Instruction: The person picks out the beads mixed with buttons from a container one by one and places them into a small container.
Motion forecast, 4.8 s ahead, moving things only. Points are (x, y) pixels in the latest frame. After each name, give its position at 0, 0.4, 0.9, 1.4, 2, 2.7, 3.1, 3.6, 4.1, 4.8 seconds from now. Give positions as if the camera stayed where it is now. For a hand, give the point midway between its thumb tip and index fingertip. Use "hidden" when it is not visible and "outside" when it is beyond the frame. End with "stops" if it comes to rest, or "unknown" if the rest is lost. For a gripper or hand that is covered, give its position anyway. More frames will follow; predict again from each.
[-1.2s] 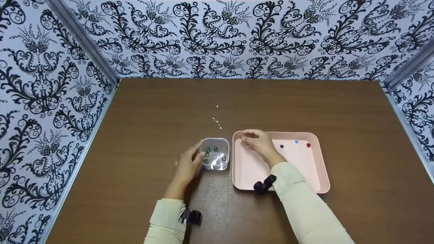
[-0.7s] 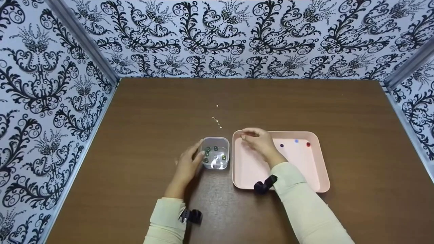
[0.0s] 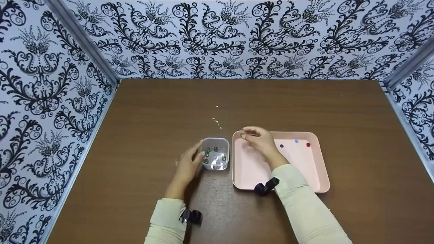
green glass marble bead: hidden (242, 135) (240, 134) (237, 134) (235, 135) (232, 136) (230, 136) (227, 138) (223, 142) (220, 144)
right hand: (244, 135) (243, 136) (241, 136) (238, 137) (235, 137) (233, 138) (230, 139) (228, 140) (224, 144) (221, 146)

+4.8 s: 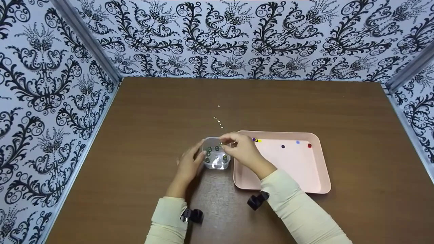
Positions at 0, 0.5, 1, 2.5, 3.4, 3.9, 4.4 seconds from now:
green glass marble bead: (222, 144) (220, 145) (218, 146) (215, 150) hidden hidden hidden
right hand: (223, 145) (220, 147) (219, 148) (214, 151) stops

